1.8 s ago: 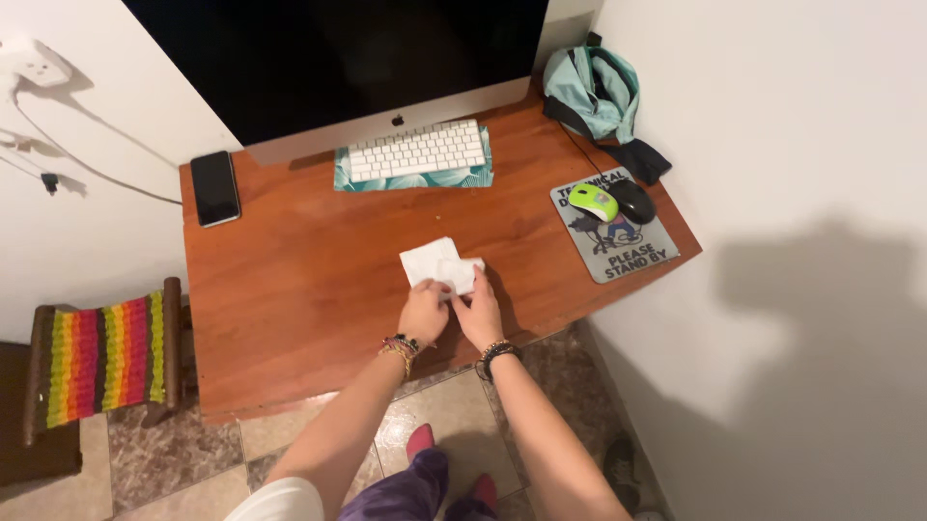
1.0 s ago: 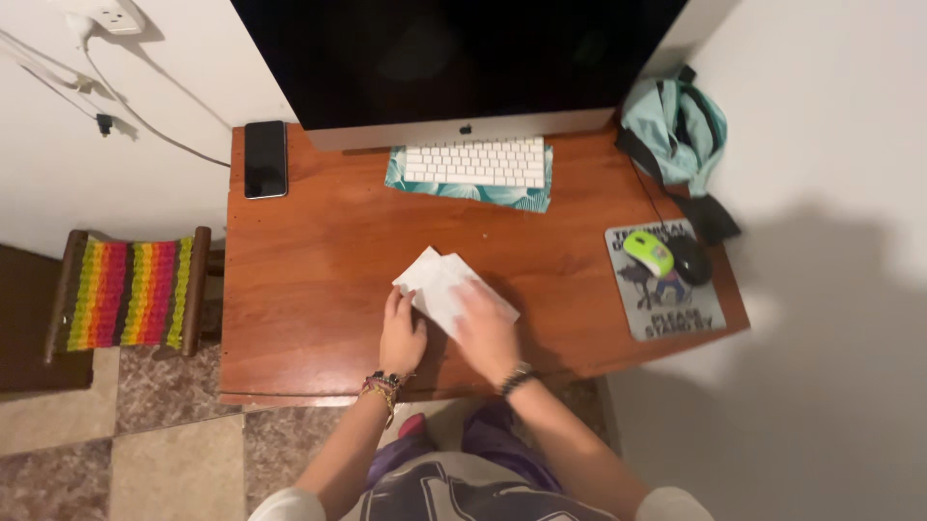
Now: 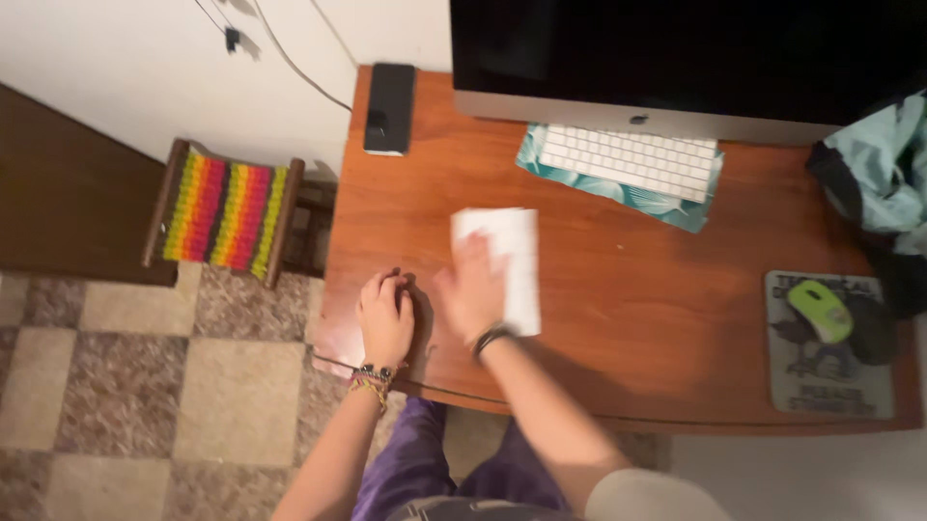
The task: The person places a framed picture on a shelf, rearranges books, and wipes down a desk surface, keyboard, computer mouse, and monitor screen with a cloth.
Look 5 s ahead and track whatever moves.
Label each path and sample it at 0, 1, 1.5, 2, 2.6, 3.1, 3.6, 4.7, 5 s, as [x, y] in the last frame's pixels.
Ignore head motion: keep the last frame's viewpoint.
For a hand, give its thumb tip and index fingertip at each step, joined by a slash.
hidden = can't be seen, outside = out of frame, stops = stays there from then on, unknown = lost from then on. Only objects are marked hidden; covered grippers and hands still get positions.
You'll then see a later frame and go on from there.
white paper towel: [498, 269] [525, 321] [525, 321] [525, 321] [525, 321] [550, 317] [693, 224] [646, 247] [575, 231]
white keyboard: [627, 161] [620, 154] [627, 164] [417, 267] [389, 303] [392, 306] [404, 310] [396, 308] [396, 308]
teal leaf-patterned cloth: [620, 179] [611, 172] [619, 193] [423, 306] [385, 341] [387, 344] [396, 345] [392, 337] [392, 337]
left hand: [405, 294]/[404, 284] [533, 141]/[513, 126] [546, 132]/[536, 148] [318, 248]/[327, 255] [307, 256]/[315, 260] [322, 247]/[315, 253] [345, 267]/[327, 261] [435, 245]/[413, 232] [423, 242]/[401, 228]
right hand: [440, 271]/[458, 239] [696, 207]/[704, 205] [712, 156]/[695, 166] [490, 282]/[489, 268] [462, 324]/[470, 341] [501, 310]/[505, 276] [689, 195]/[692, 177] [629, 230]/[621, 210] [542, 230]/[530, 202]

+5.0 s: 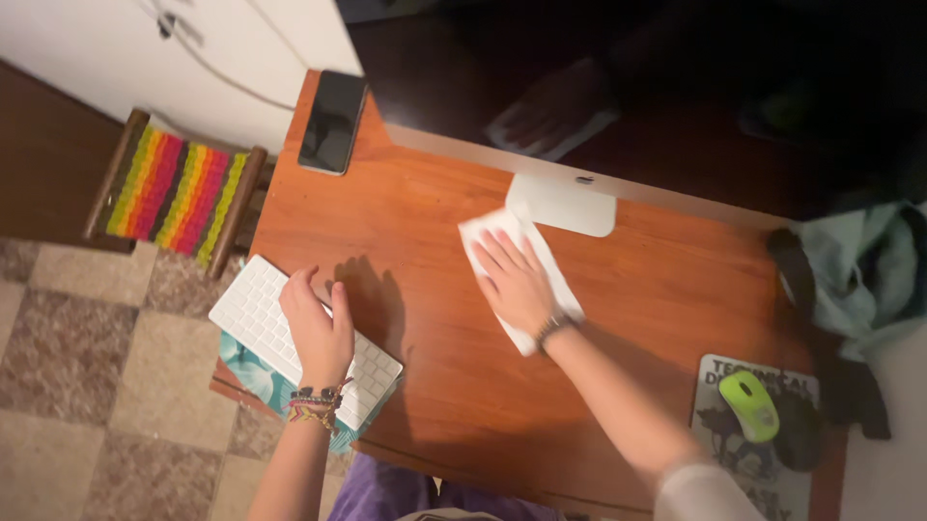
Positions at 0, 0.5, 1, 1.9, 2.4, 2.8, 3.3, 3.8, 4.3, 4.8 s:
white paper towel: [521, 279] [431, 187] [555, 293] [466, 455] [431, 453] [387, 417] [410, 403] [483, 404] [605, 431] [595, 421]
white keyboard: [306, 342] [306, 342] [306, 342] [306, 342] [338, 338] [334, 341] [338, 338] [395, 341] [520, 361] [514, 368]
teal leaf-patterned cloth: [290, 376] [290, 376] [290, 376] [290, 376] [314, 377] [304, 383] [321, 382] [370, 395] [333, 350] [451, 253]
left hand: [336, 286]/[314, 268] [232, 344]/[213, 327] [310, 278]/[305, 254] [293, 249]/[299, 232] [238, 282]/[245, 277] [259, 290]/[255, 295] [248, 310]/[228, 310] [275, 312]/[292, 326] [254, 262]/[261, 284] [471, 270]/[436, 258]
right hand: [482, 278]/[473, 246] [386, 172]/[399, 140] [519, 282]/[516, 247] [443, 459]/[443, 427] [429, 417]/[433, 408] [394, 383]/[408, 381] [409, 351]/[420, 354] [493, 355]/[487, 342] [622, 391]/[623, 374] [610, 377]/[614, 381]

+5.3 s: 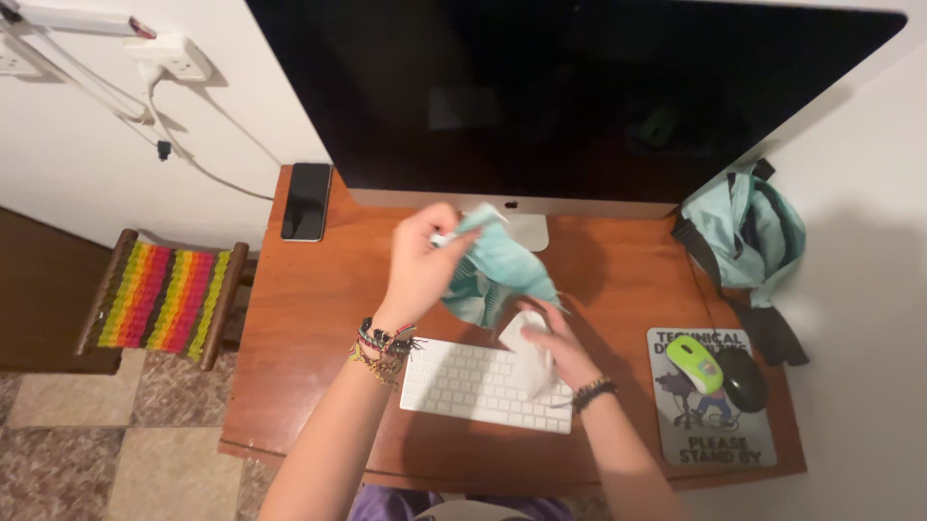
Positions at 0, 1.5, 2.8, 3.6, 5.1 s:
white paper towel: [530, 352] [555, 271] [500, 366] [589, 411] [591, 422]
teal leaf-patterned cloth: [492, 268] [493, 236] [492, 262] stops
left hand: [481, 235]/[451, 244] [491, 241]/[475, 219] [395, 359]/[404, 355] [405, 348]/[405, 359] [425, 346]/[428, 347]
right hand: [521, 334]/[532, 299] [538, 235]/[550, 225] [457, 370]/[470, 335] [558, 393]/[589, 375] [582, 409]/[595, 387]

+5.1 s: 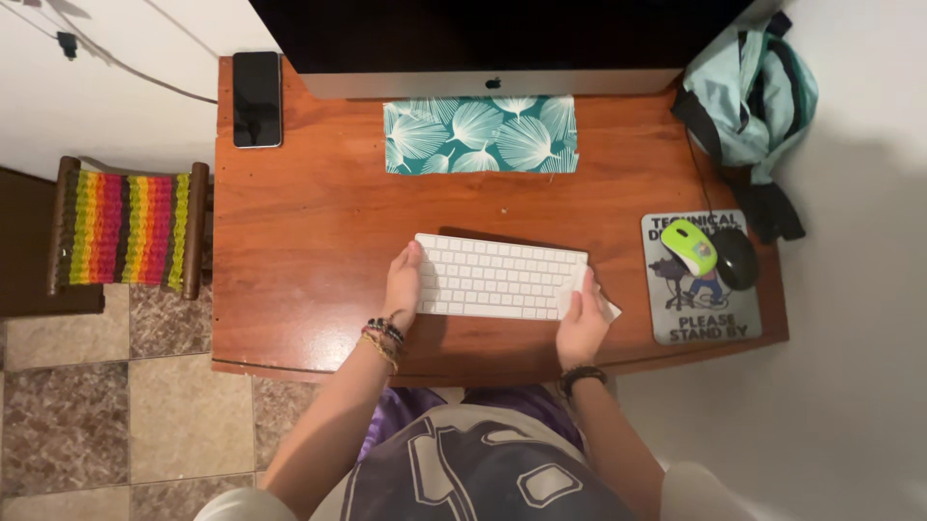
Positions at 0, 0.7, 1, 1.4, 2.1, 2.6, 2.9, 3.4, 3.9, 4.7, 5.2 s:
white paper towel: [589, 302] [589, 174] [564, 166] [620, 194] [592, 222] [574, 262] [581, 273] [585, 270] [659, 159] [611, 152] [606, 228]
white keyboard: [500, 278] [479, 215] [456, 205] [495, 217] [504, 221] [524, 220] [535, 248] [546, 218] [514, 213] [515, 213] [509, 245]
left hand: [416, 239]/[419, 243] [362, 191]/[383, 213] [339, 159]/[353, 201] [404, 155]/[403, 185] [432, 155]/[421, 192] [440, 258]/[420, 267] [540, 379]/[510, 298] [409, 231]/[468, 201] [380, 235]/[449, 214] [376, 239]/[453, 215] [331, 241]/[364, 201]
right hand: [580, 292]/[593, 269] [605, 137]/[595, 177] [577, 134]/[568, 186] [668, 122]/[643, 158] [609, 201]/[588, 231] [623, 178]/[568, 197] [584, 200]/[572, 197] [623, 194]/[618, 177] [652, 195]/[708, 95] [587, 169]/[591, 107] [645, 204]/[643, 211]

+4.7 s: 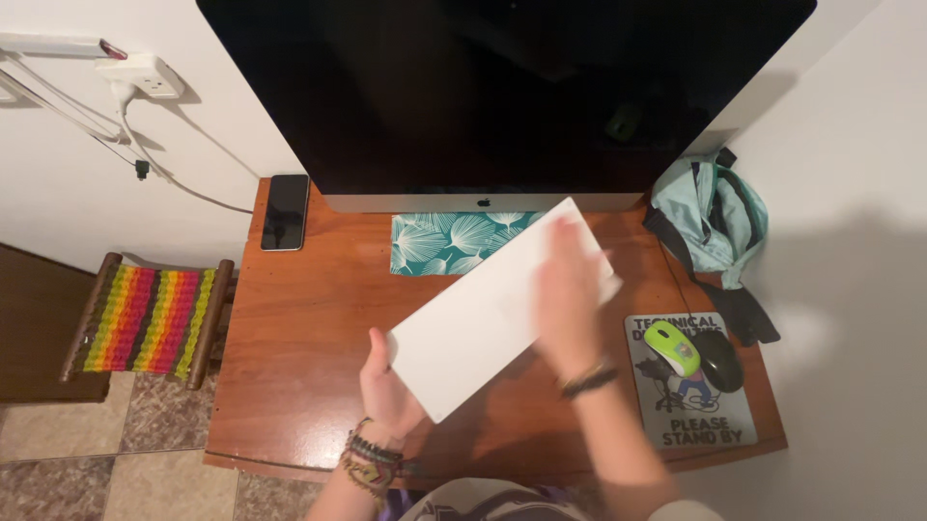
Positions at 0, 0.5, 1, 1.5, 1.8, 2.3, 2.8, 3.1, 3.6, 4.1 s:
white paper towel: [579, 258] [585, 323] [621, 314] [588, 364] [579, 313] [560, 267] [548, 270] [551, 269] [534, 322] [567, 370]
white keyboard: [500, 308] [496, 336] [501, 354] [486, 316] [496, 267] [487, 236] [485, 233] [486, 230] [481, 242] [481, 242]
left hand: [373, 329]/[443, 309] [333, 329]/[366, 296] [387, 316]/[428, 318] [420, 273]/[423, 290] [430, 265]/[424, 255] [419, 230]/[414, 224] [416, 224]/[410, 226] [421, 225]/[415, 223] [526, 311]/[511, 304] [550, 351]/[550, 355]
right hand: [560, 271]/[559, 221] [618, 302]/[617, 308] [653, 308]/[645, 324] [563, 320]/[567, 313] [570, 267]/[576, 263] [555, 224]/[557, 220] [545, 223]/[550, 221] [541, 222]/[554, 217] [534, 299]/[535, 296] [587, 362]/[589, 363]

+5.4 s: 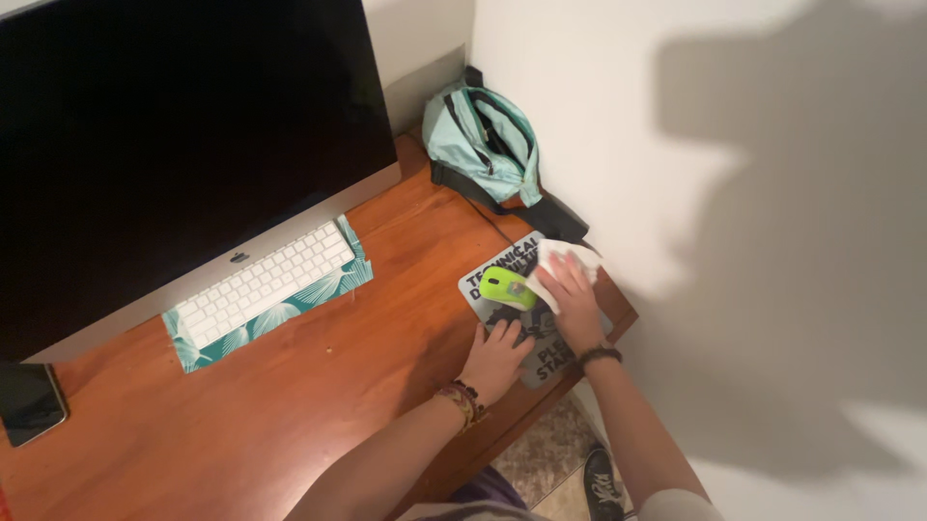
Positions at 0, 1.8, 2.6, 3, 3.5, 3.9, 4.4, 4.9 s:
white paper towel: [565, 269] [478, 257] [424, 195] [439, 185] [424, 250] [538, 242] [373, 384] [481, 317]
grey printed mouse pad: [524, 308] [417, 232] stops
lime green mouse: [507, 288] [397, 218] [390, 215] stops
left hand: [523, 372]/[530, 342] [310, 217]/[307, 222] [414, 228]/[377, 199] [415, 235]/[380, 197] [398, 247]/[372, 192] [373, 359]/[355, 321] [331, 408]/[316, 387] [379, 332]/[365, 307]
right hand: [548, 288]/[537, 271] [486, 233]/[494, 232] [409, 214]/[403, 196] [415, 196]/[419, 180] [406, 287]/[397, 257] [506, 258]/[524, 229] [355, 432]/[343, 398] [456, 307]/[458, 289]

